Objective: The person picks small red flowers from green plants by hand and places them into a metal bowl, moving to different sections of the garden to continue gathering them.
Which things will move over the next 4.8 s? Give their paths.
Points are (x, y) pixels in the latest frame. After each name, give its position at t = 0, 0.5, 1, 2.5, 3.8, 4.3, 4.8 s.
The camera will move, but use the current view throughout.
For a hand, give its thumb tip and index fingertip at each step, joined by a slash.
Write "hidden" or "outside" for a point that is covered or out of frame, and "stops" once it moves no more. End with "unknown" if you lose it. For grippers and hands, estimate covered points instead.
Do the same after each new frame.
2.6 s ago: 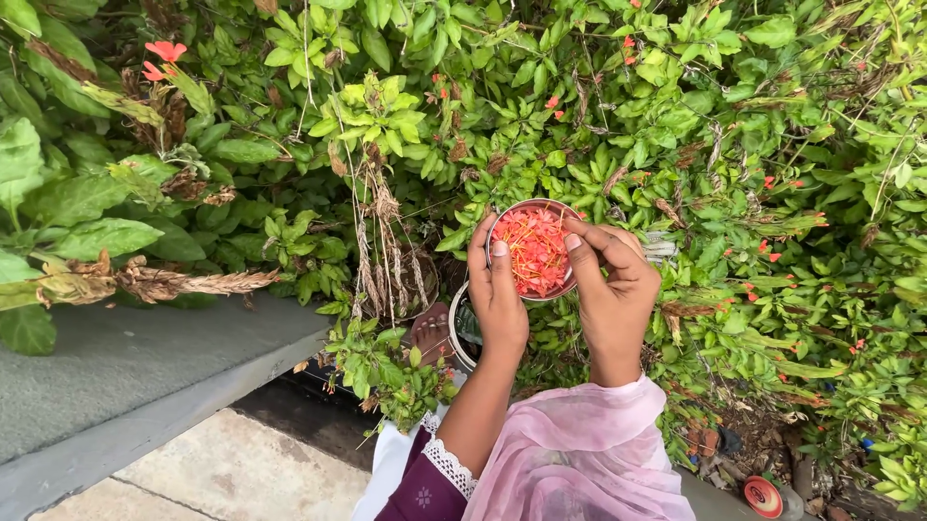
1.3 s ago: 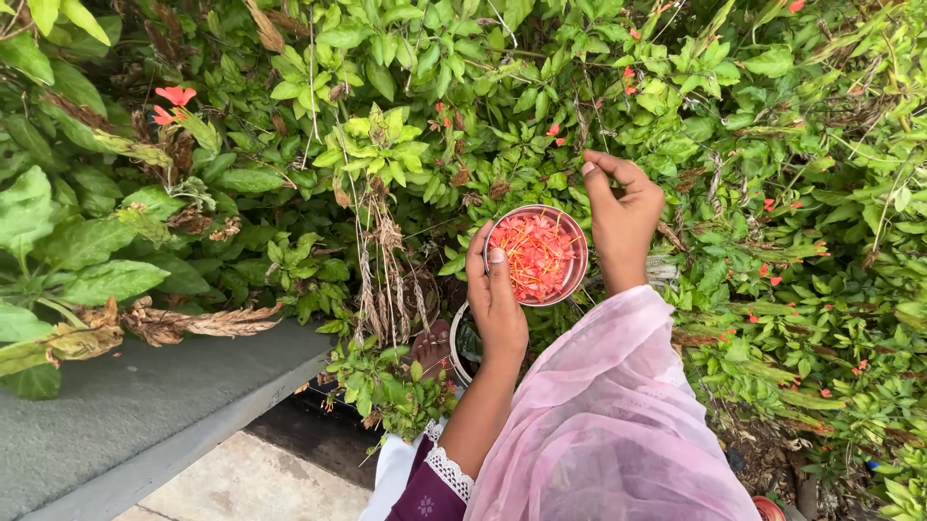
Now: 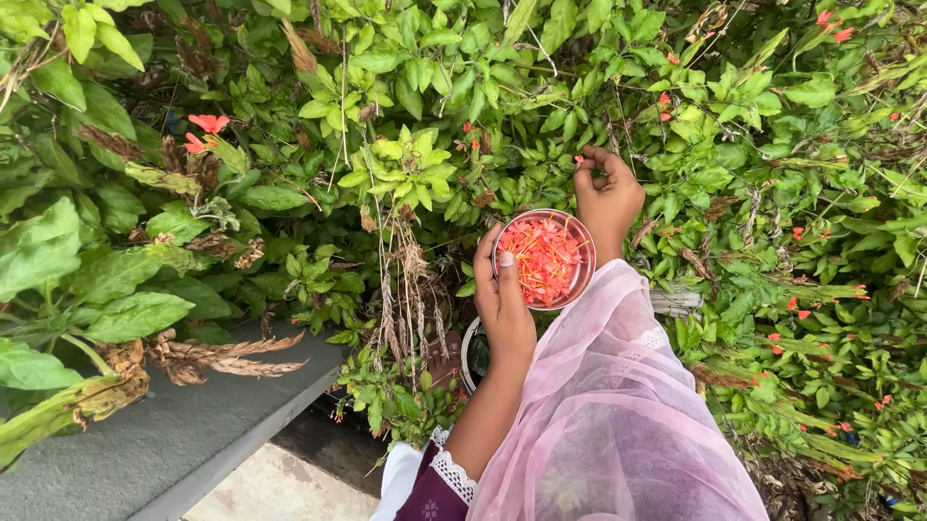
small metal bowl of red flowers: (543, 260) (539, 260) (546, 277) outside outside outside outside
small red flower: (579, 159) (590, 155) (638, 233) hidden hidden hidden hidden
left hand: (504, 257)/(500, 230) (502, 258)/(497, 231) (512, 269)/(510, 241) outside/(594, 499) outside outside outside
right hand: (581, 166)/(587, 150) (588, 163)/(594, 150) (621, 232)/(633, 218) outside outside outside outside

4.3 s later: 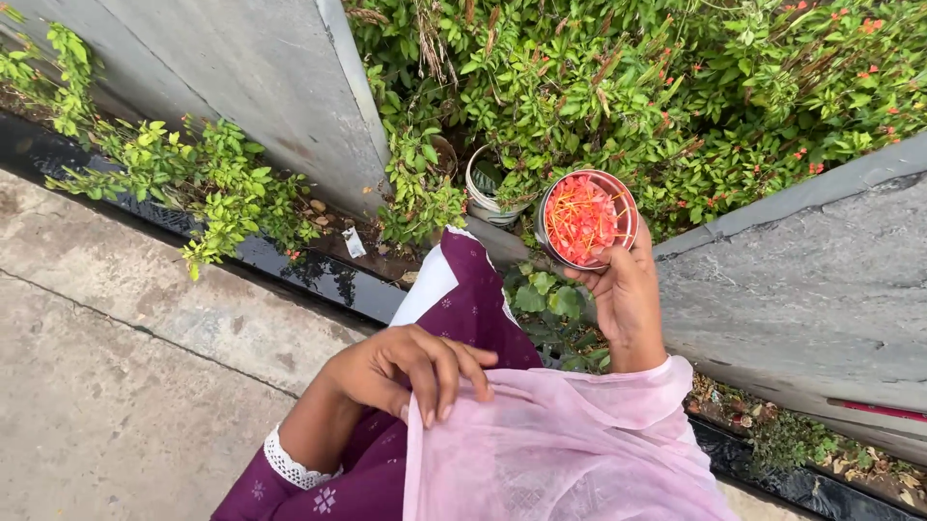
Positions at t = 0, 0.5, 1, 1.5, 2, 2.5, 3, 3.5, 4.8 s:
small metal bowl of red flowers: (587, 220) (575, 217) (599, 219) (610, 223) (606, 189) (559, 84) (531, 77) (495, 89) (463, 84)
left hand: (396, 420)/(417, 412) (423, 447)/(473, 402) (337, 335)/(342, 333) (360, 276)/(358, 257) (385, 274)/(385, 252) (366, 271)/(366, 252) (447, 151)/(453, 63) (458, 70)/(454, 41) (438, 68)/(441, 55)
right hand: (603, 251)/(617, 203) (594, 247)/(607, 200) (610, 248)/(627, 204) (620, 254)/(639, 208) (617, 223)/(639, 174) (568, 124)/(589, 81) (559, 92)/(567, 45) (529, 96)/(528, 57) outside

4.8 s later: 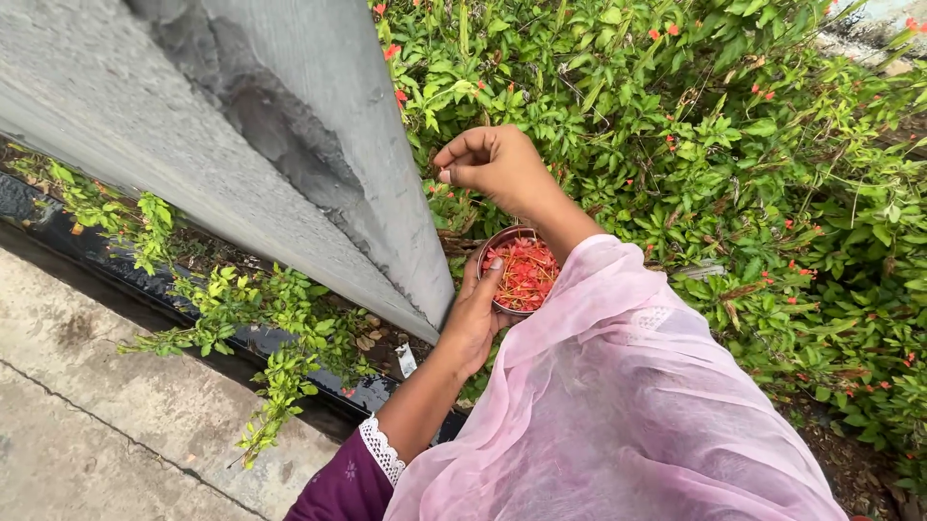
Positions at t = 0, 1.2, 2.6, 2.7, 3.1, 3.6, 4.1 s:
small metal bowl of red flowers: (520, 271) (529, 289) (518, 326) (517, 328) (526, 332) (535, 343) (549, 349)
small red flower: (437, 169) (546, 255) (532, 310) hidden hidden hidden hidden
left hand: (498, 261)/(498, 243) (499, 280)/(504, 255) (487, 315)/(497, 292) (487, 317)/(497, 295) (494, 320)/(502, 298) (514, 338)/(504, 294) (559, 424)/(526, 302)
right hand: (447, 178)/(439, 165) (559, 250)/(557, 236) (539, 318)/(538, 303) (543, 319)/(549, 296) (550, 330)/(557, 299) (562, 352)/(562, 310) (580, 351)/(573, 309)

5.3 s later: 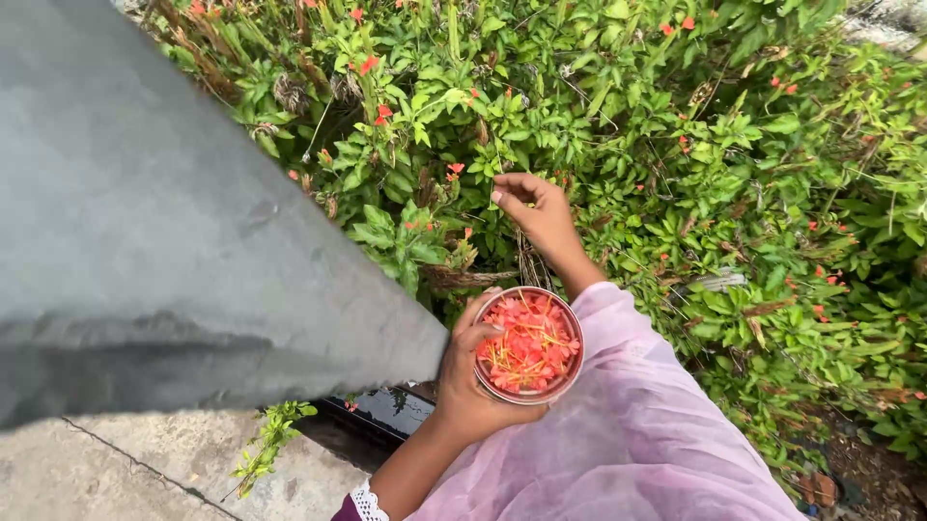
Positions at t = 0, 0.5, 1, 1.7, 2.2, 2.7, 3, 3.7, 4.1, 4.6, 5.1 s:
small metal bowl of red flowers: (526, 344) (536, 352) (534, 351) (526, 357) (523, 356) (519, 357) (517, 349) (566, 420) (576, 430) (576, 426) (574, 423)
small red flower: (455, 168) (466, 165) (469, 168) hidden hidden hidden (568, 285) (599, 409) hidden hidden hidden
left hand: (547, 402)/(499, 328) (547, 413)/(508, 331) (546, 411)/(508, 331) (542, 414)/(501, 337) (540, 414)/(497, 339) (541, 408)/(494, 343) (544, 398)/(491, 335) (578, 473)/(537, 398) (585, 483)/(560, 410) stops
right hand: (498, 195)/(496, 181) (460, 179)/(465, 162) (466, 177)/(466, 173) (476, 198)/(475, 191) (477, 206)/(475, 200) (546, 210)/(546, 203) (584, 276)/(583, 265) (599, 406)/(600, 391) (601, 429)/(604, 412) (604, 430)/(603, 414) (618, 438)/(603, 413)

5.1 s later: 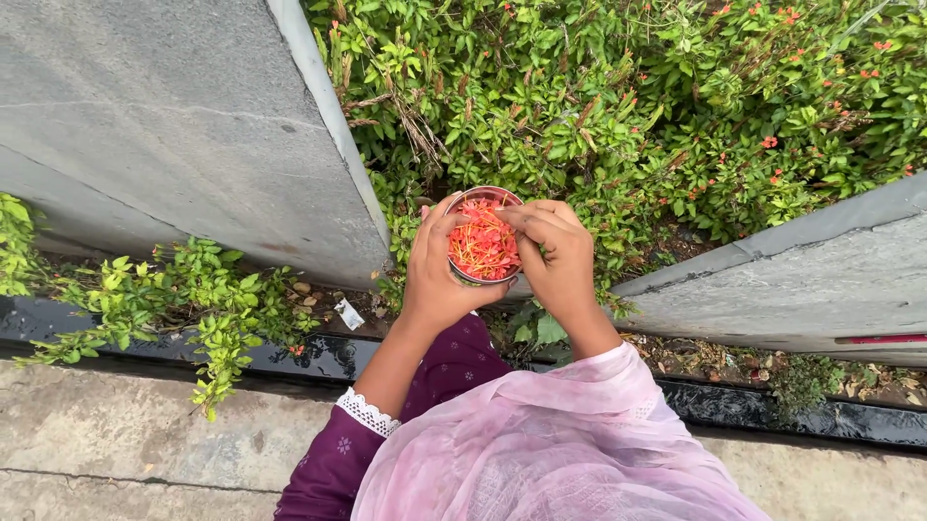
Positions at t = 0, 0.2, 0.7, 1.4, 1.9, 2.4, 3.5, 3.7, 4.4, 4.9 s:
small metal bowl of red flowers: (485, 234) (487, 236) (483, 237) (482, 241) (467, 233) (453, 219) (450, 213) (449, 212) (457, 245) (493, 314)
left hand: (504, 283)/(465, 218) (506, 283)/(465, 219) (504, 283)/(460, 219) (498, 289)/(454, 219) (491, 280)/(435, 208) (487, 265)/(418, 200) (475, 266)/(412, 185) (473, 265)/(415, 188) (489, 294)/(432, 207) (517, 371)/(464, 291)
right hand: (521, 231)/(502, 211) (520, 232)/(502, 212) (508, 236)/(520, 222) (499, 246)/(503, 201) (489, 236)/(490, 193) (478, 144)/(474, 98) (271, 198)/(270, 180) (273, 196)/(273, 180) (352, 166)/(346, 159) (557, 285)/(558, 264)

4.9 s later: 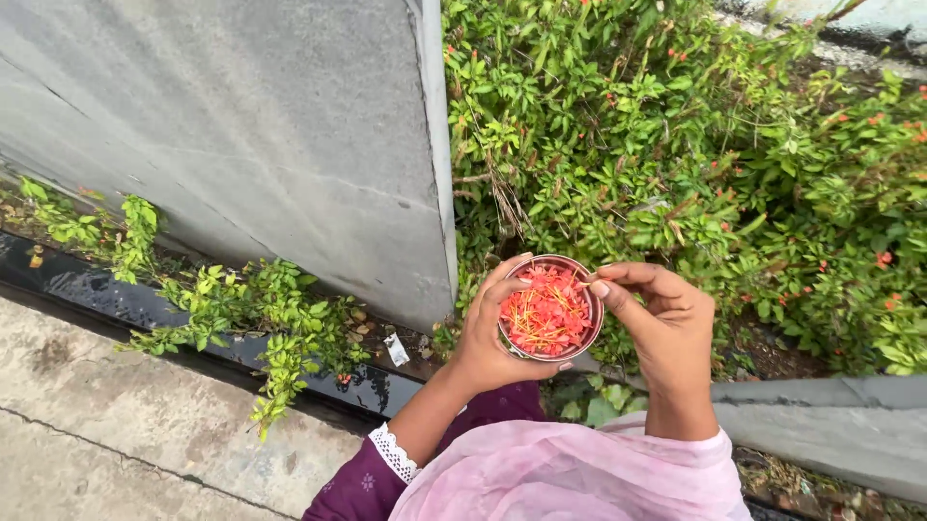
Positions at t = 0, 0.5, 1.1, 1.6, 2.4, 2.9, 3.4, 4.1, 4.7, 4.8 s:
small metal bowl of red flowers: (547, 308) (550, 359) (571, 395) (643, 461) outside outside outside outside outside outside
left hand: (561, 366)/(527, 281) (571, 419)/(533, 332) (589, 451)/(560, 361) outside/(641, 429) outside outside outside outside outside/(665, 514) outside/(643, 515)
right hand: (606, 287)/(609, 270) (583, 361)/(578, 343) (598, 400)/(594, 385) (673, 488)/(672, 472) outside outside outside outside outside/(697, 511) outside/(677, 505)

